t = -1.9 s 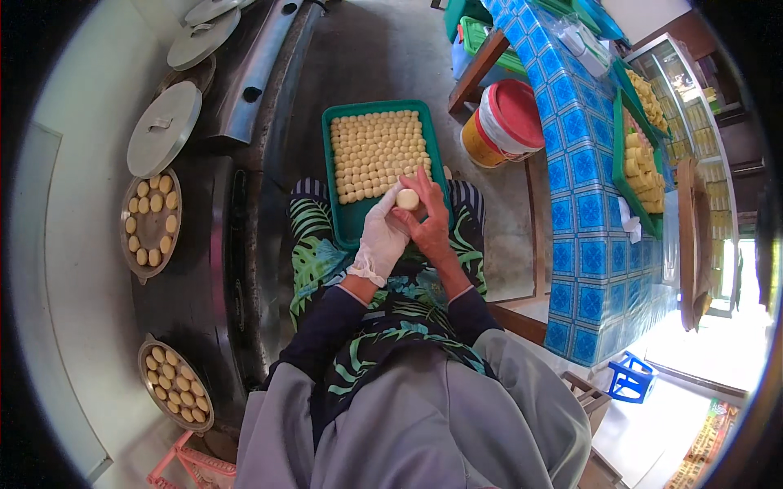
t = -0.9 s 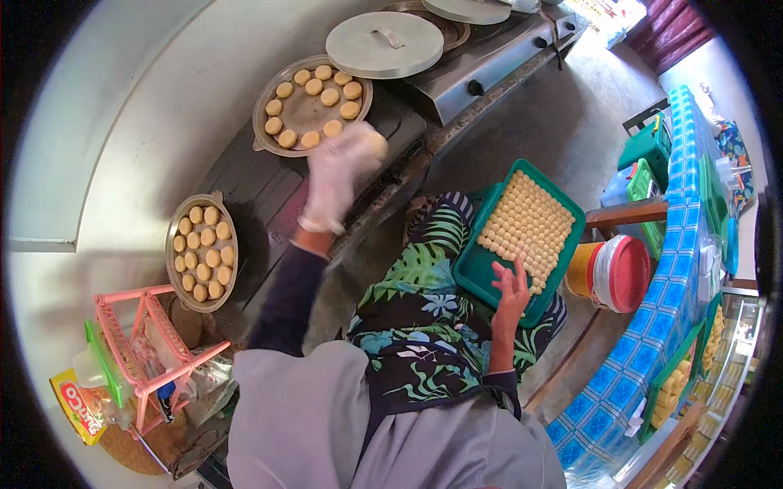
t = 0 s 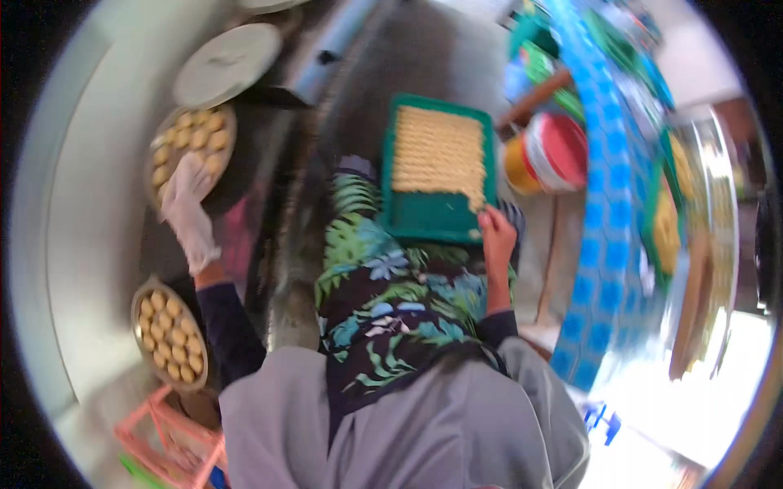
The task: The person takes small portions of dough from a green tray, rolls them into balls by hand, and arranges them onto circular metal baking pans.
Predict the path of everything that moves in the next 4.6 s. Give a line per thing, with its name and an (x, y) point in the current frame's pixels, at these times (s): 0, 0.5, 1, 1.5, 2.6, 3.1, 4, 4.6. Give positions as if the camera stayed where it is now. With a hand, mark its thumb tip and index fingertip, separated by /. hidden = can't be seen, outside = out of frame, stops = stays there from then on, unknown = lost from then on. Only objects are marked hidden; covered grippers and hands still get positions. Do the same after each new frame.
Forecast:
round filled dough ball: (213, 160) (195, 163) stops
pale dough wrapper piece: hidden (470, 201) (472, 196) (450, 202) hidden hidden (437, 204) (431, 206)
left hand: (188, 161)/(195, 155) (287, 201)/(294, 192) (323, 208)/(330, 203) (344, 202)/(352, 200) (423, 226)/(429, 219) (421, 224)/(426, 220) (433, 231)/(433, 206) (420, 210)/(415, 204)
right hand: (484, 217)/(486, 209) (474, 211)/(472, 202) (470, 204)/(469, 198) (448, 210)/(452, 206) (444, 181)/(435, 160) (440, 179)/(431, 158) (522, 216)/(519, 198) (656, 209)/(667, 220)

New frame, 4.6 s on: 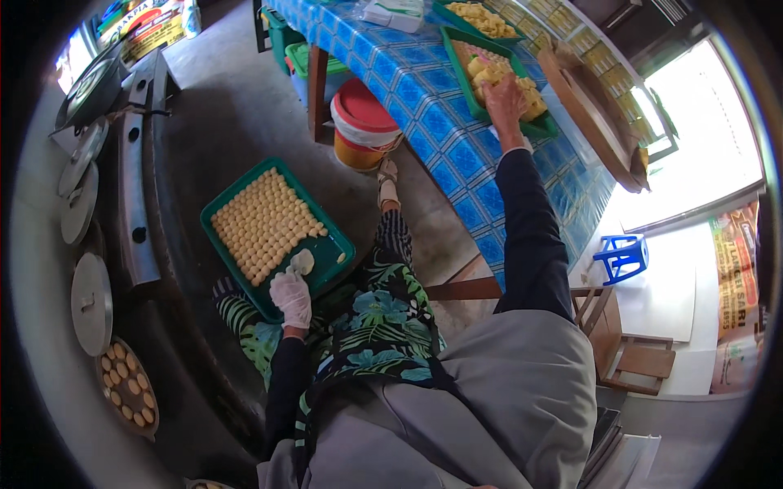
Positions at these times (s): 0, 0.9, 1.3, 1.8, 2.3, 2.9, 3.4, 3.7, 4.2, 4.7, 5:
pale dough wrapper piece: (302, 262) (307, 260) (303, 263) (302, 259) (296, 251) (288, 240) (278, 211) (287, 217) (285, 211) (287, 233) (291, 239)
yellow filling piece: hidden (338, 205) (303, 259) hidden hidden hidden (274, 208) (283, 214) (282, 207) (286, 233) (290, 239)
left hand: (297, 273)/(291, 271) (300, 259)/(301, 259) (295, 262)/(288, 258) (297, 260)/(296, 262) (293, 265)/(296, 260) (289, 241)/(288, 231) (274, 211)/(266, 203) (277, 217)/(271, 206) (280, 211)/(282, 200) (272, 231)/(274, 222) (273, 236)/(277, 230)
right hand: (483, 81)/(503, 78) (349, 196)/(349, 187) (306, 262)/(301, 246) (305, 261)/(310, 258) (300, 257)/(300, 255) (297, 232)/(295, 228) (286, 210)/(285, 204) (299, 209)/(295, 195) (281, 191)/(285, 195) (291, 227)/(291, 222) (291, 228)/(294, 224)

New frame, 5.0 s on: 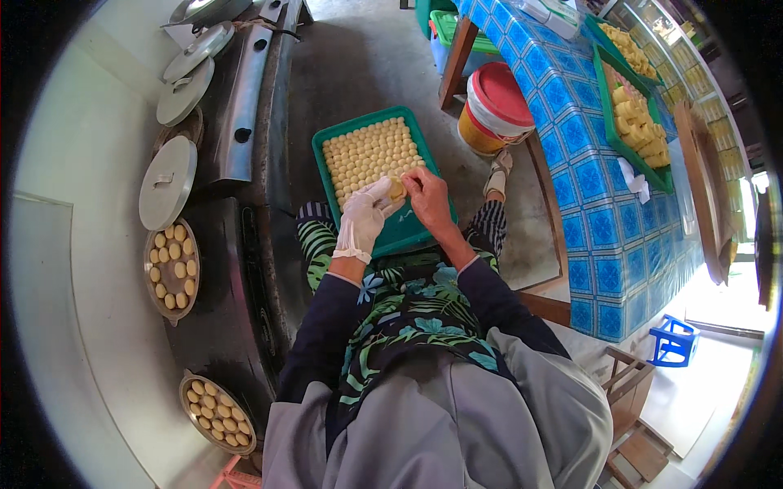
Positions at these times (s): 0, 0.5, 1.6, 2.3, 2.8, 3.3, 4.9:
pale dough wrapper piece: (396, 189) (396, 192) (395, 196) (383, 217) (374, 231) stops
yellow filling piece: (396, 188) (392, 193) (367, 230) (334, 239) (338, 235) stops
left hand: (381, 180)/(386, 176) (382, 188)/(388, 182) (357, 219)/(372, 212) (325, 229)/(337, 221) (328, 225)/(341, 217) (328, 229)/(339, 218) (334, 231)/(343, 220)
right hand: (402, 178)/(404, 176) (405, 180)/(402, 186) (412, 178)/(407, 178) (383, 226)/(374, 221) (422, 222)/(415, 209) (426, 219)/(417, 211) (358, 207)/(336, 200)

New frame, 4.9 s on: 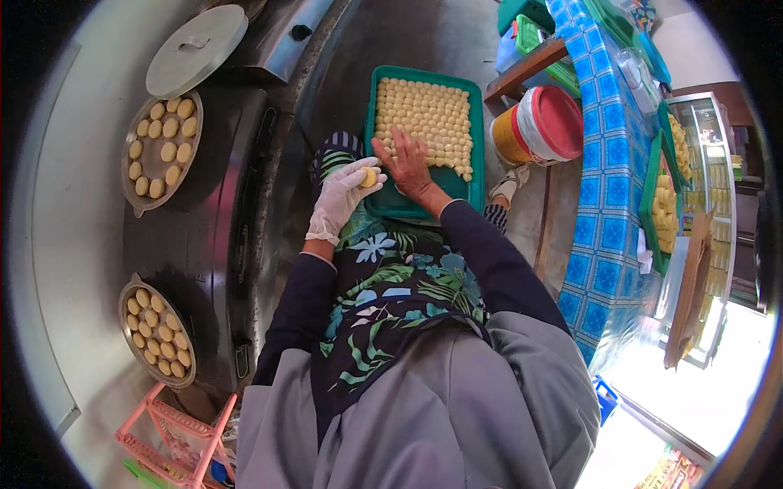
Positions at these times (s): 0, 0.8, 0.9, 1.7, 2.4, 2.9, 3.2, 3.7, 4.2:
pale dough wrapper piece: (412, 188) (412, 188) (412, 188) (412, 185) (412, 186) (411, 186) (412, 185) (431, 177) (428, 172)
yellow filling piece: (368, 177) (405, 174) (407, 176) (407, 183) (407, 184) (405, 183) (407, 182) (420, 176) (419, 169)
left hand: (364, 170)/(375, 162) (400, 171)/(402, 157) (402, 172)/(404, 159) (394, 183)/(391, 183) (395, 179)/(391, 165) (399, 175)/(397, 173) (396, 183)/(398, 183) (417, 170)/(419, 167) (419, 168)/(419, 164)
right hand: (391, 156)/(375, 139) (416, 177)/(412, 172) (417, 177)/(414, 172) (414, 186)/(419, 179) (408, 187)/(412, 176) (406, 184)/(411, 178) (410, 184)/(413, 181) (433, 175)/(429, 174) (426, 179)/(428, 176)

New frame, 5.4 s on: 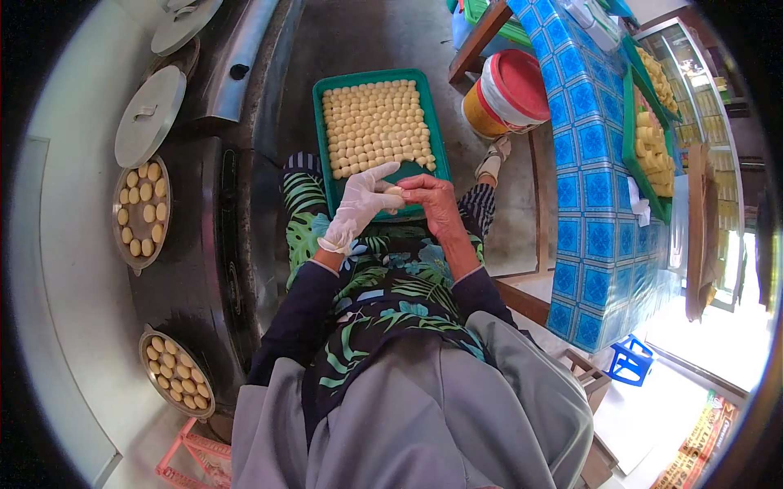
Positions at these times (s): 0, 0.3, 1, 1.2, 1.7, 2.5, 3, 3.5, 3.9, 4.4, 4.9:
pale dough wrapper piece: (393, 197) (392, 206) (391, 193) (389, 192) (396, 196) (399, 189) (389, 189) (393, 185) (390, 189) (388, 190) (380, 187)
left hand: (400, 200)/(396, 169) (396, 187)/(397, 177) (396, 182)/(390, 170) (394, 182)/(390, 172) (389, 185)/(393, 183) (391, 178)/(396, 173) (391, 183)/(391, 174) (390, 179)/(394, 171) (391, 183)/(394, 176) (396, 187)/(395, 177) (377, 181)/(383, 171)
right hand: (406, 195)/(402, 185) (406, 194)/(402, 192) (410, 195)/(400, 176) (411, 191)/(398, 176) (410, 183)/(400, 180) (408, 194)/(409, 179) (404, 198)/(402, 184) (406, 194)/(405, 175) (401, 199)/(399, 182) (401, 198)/(403, 193) (417, 176)/(416, 171)

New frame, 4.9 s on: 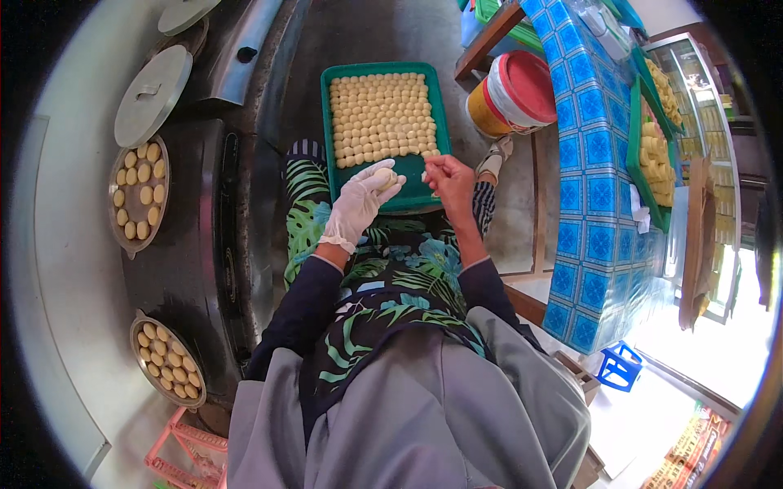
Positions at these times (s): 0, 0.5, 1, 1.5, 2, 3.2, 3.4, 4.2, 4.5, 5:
pale dough wrapper piece: (387, 178) (391, 185) (392, 185) (395, 188) (405, 174) (398, 184) (395, 182) (403, 186) (402, 177) (391, 173)
left hand: (384, 172)/(390, 162) (384, 176)/(391, 169) (396, 182)/(396, 173) (394, 177)/(398, 170) (385, 159)/(406, 151) (377, 166)/(393, 165) (371, 167)/(391, 168) (382, 172)/(400, 172) (384, 170)/(396, 161) (379, 169)/(393, 161)
right hand: (424, 169)/(424, 165) (416, 178)/(418, 167) (407, 179)/(406, 174) (415, 171)/(401, 173) (444, 154)/(426, 127) (393, 197)/(412, 152) (389, 197)/(405, 153) (395, 196)/(410, 150) (400, 193)/(424, 152) (386, 186)/(398, 150)

